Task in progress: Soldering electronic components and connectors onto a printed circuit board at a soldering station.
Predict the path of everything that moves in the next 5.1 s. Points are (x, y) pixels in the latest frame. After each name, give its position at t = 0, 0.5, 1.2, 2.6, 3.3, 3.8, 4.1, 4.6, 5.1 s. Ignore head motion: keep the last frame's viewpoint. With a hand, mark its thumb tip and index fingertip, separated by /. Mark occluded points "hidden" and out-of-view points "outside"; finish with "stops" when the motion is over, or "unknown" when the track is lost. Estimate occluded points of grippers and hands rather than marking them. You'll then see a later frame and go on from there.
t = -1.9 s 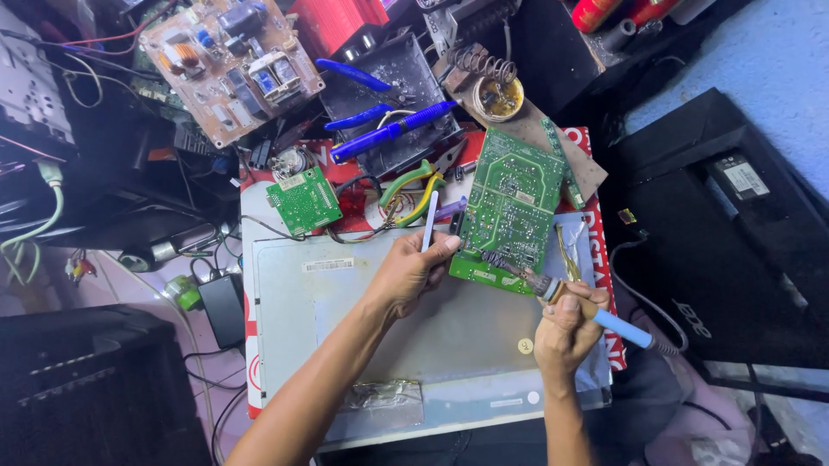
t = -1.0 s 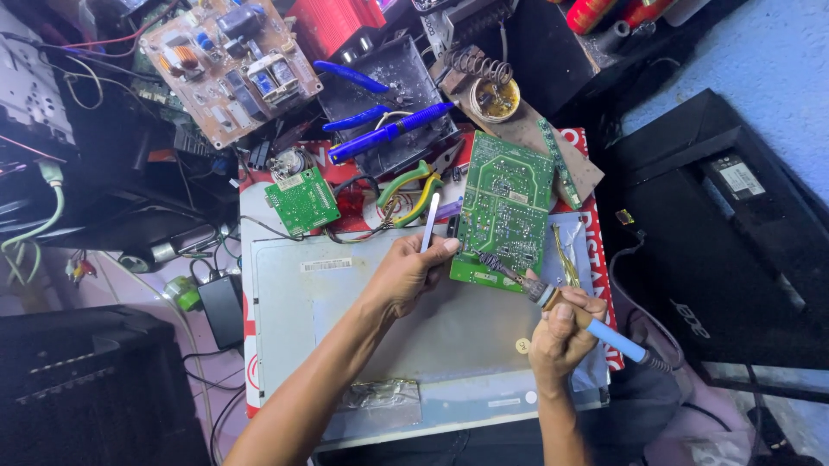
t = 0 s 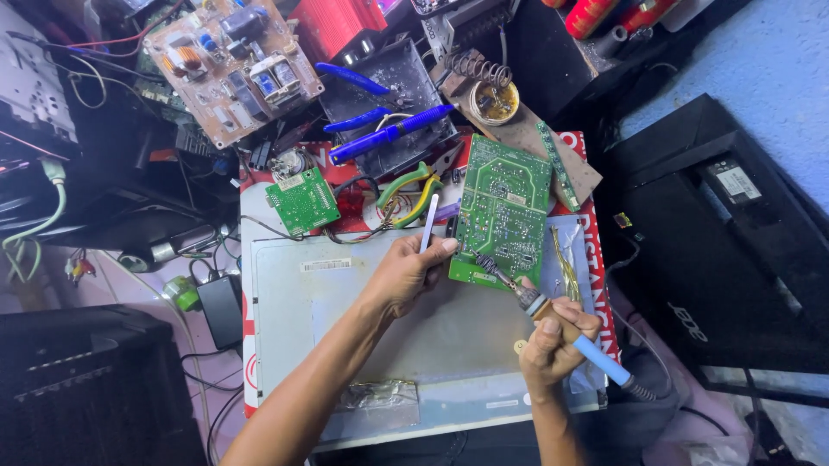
blue-handled soldering iron: (551, 317) (553, 317) (534, 332) (541, 326) (551, 316) (549, 315) (530, 331) (544, 320) (541, 324)
right hand: (553, 321)/(557, 314) (558, 322)/(561, 315) (529, 337)/(545, 332) (541, 334)/(552, 328) (560, 319)/(553, 312) (553, 319)/(553, 313) (525, 337)/(541, 331) (549, 324)/(553, 319) (539, 330)/(548, 324)

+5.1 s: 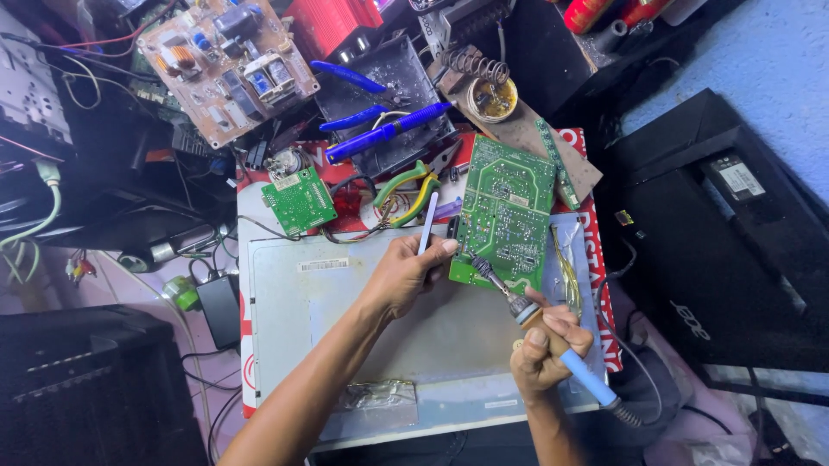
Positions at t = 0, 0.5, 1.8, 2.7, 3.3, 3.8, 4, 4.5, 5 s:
blue-handled soldering iron: (541, 326) (522, 339) (524, 337) (523, 336) (528, 332) (539, 331) (559, 318) (608, 229) (574, 226)
metal tweezers: (426, 227) (426, 225) (425, 225) (425, 226) (428, 229) (431, 231) (433, 232) (437, 234) (456, 259)
left hand: (456, 244)/(429, 262) (456, 242)/(429, 260) (456, 244)/(437, 261) (456, 245)/(450, 252) (456, 246)/(452, 256) (457, 245)/(451, 257) (458, 246)/(451, 257) (465, 253)/(463, 260) (470, 259)/(482, 264)
right hand: (540, 332)/(548, 326) (510, 345)/(528, 337) (518, 339)/(533, 333) (517, 338)/(530, 332) (523, 335)/(538, 330) (534, 337)/(547, 329) (559, 327)/(573, 315) (589, 222)/(595, 218) (512, 247)/(556, 221)

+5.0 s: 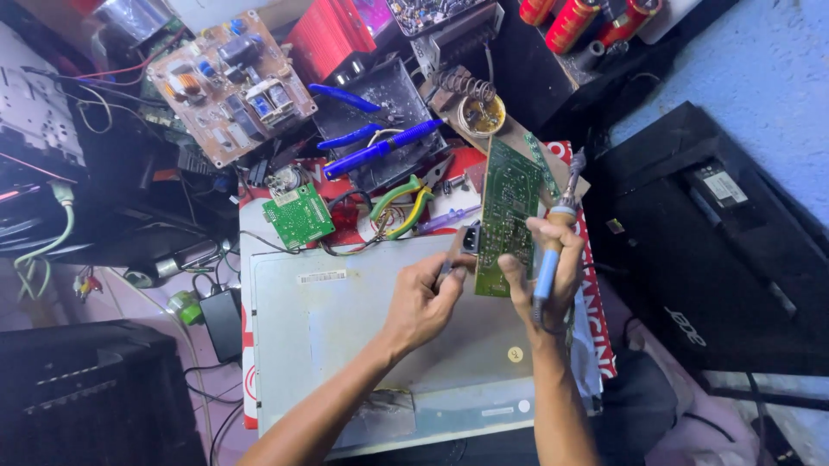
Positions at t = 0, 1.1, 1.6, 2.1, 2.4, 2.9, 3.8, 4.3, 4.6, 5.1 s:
green and yellow circuit board: (508, 220) (528, 216) (522, 219) (511, 220) (509, 216) (526, 219) (563, 266) stops
blue-handled soldering iron: (557, 233) (561, 241) (554, 239) (545, 242) (570, 240) (592, 242) (644, 215) (641, 218) stops
metal tweezers: (447, 267) (467, 255) (434, 215) (442, 237) (432, 231) (440, 238) hidden hidden hidden hidden
left hand: (460, 266)/(471, 271) (468, 269)/(461, 262) (447, 226)/(448, 230) (472, 252)/(469, 251) (461, 247)/(456, 253) (461, 263)/(466, 252) (471, 292)/(496, 274) (480, 310)/(500, 292) stops
right hand: (499, 254)/(541, 228) (485, 288)/(548, 245) (475, 285)/(537, 246) (465, 297)/(526, 245) (518, 241)/(557, 235) (534, 233)/(579, 232) (534, 232)/(603, 234) (532, 248)/(581, 250) (541, 254)/(592, 257) (553, 263)/(607, 268)

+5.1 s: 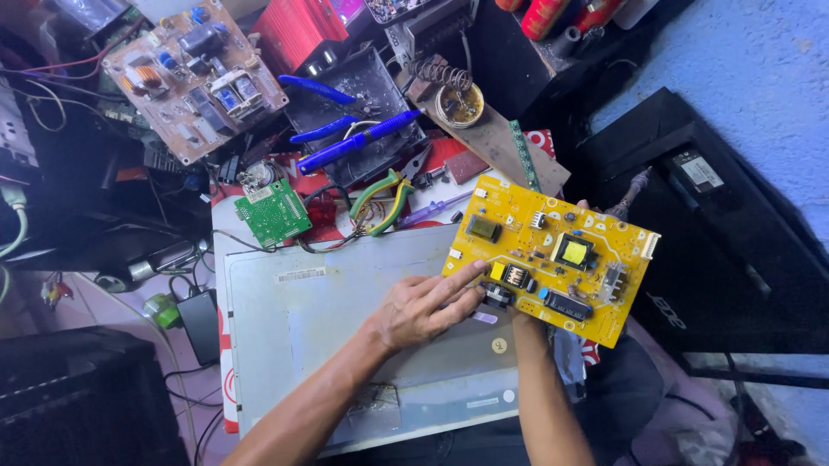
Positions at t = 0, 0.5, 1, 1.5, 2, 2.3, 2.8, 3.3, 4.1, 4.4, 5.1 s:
green and yellow circuit board: (549, 258) (553, 265) (545, 229) (500, 184) (498, 180) (497, 182) (485, 190) (479, 204) stops
blue-handled soldering iron: (622, 207) (610, 204) (583, 236) (566, 226) (562, 225) (561, 227) (558, 229) (567, 229) (550, 285) (528, 316) (523, 313)
metal tweezers: hidden hidden (428, 256) (406, 228) stops
left hand: (470, 303)/(481, 292) (462, 295)/(476, 277) (447, 263)/(447, 239) (418, 237)/(419, 223) (426, 230)/(426, 220) (429, 239)/(429, 229) (432, 239)/(430, 230) (438, 241)/(432, 235) (438, 243)/(430, 235) (434, 241)/(419, 234) (435, 241)/(415, 235)
right hand: (541, 256)/(594, 260) (515, 230)/(586, 234) (512, 233)/(585, 239) (476, 234)/(551, 229) (469, 232)/(545, 227) (472, 236)/(547, 228) (472, 235)/(544, 226) (508, 230)/(554, 223) (554, 289)/(560, 280) (537, 320)/(536, 310) (534, 316)/(532, 309)

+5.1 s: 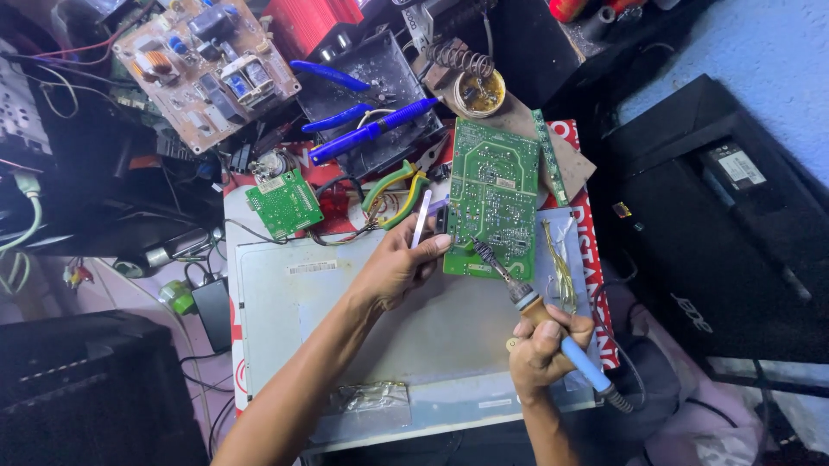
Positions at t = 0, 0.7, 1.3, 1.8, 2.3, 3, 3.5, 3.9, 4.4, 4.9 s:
blue-handled soldering iron: (541, 317) (518, 327) (519, 328) (527, 328) (527, 325) (545, 314) (534, 324) (516, 335) stops
right hand: (554, 321)/(551, 313) (520, 332)/(530, 326) (520, 339)/(530, 330) (533, 334)/(539, 332) (521, 333)/(536, 325) (547, 316)/(552, 307) (533, 330)/(543, 320) (511, 339)/(524, 329) stops

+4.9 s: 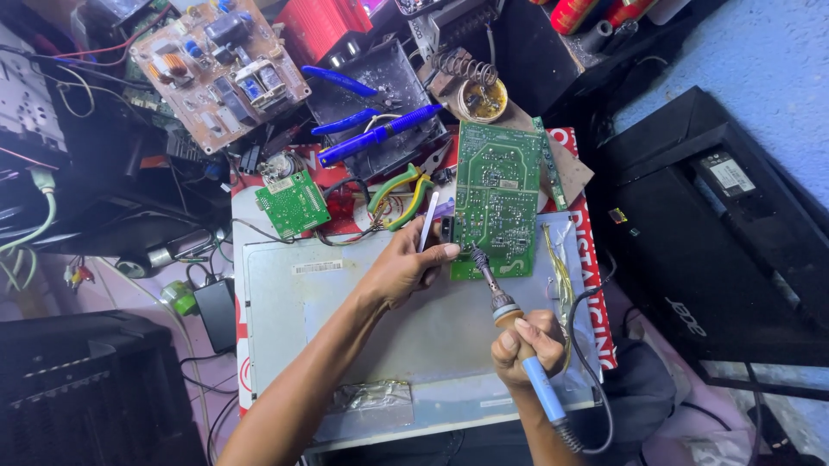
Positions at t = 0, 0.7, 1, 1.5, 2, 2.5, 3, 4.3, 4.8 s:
blue-handled soldering iron: (516, 331) (525, 327) (521, 325) (527, 325) (522, 330) (520, 329) (532, 323) (582, 265) (570, 285)
right hand: (510, 335)/(524, 328) (527, 332)/(533, 326) (522, 330)/(531, 324) (527, 331)/(535, 323) (521, 336)/(533, 328) (518, 335)/(528, 329) (536, 330)/(542, 322) (578, 253)/(571, 259) (574, 273)/(564, 275)

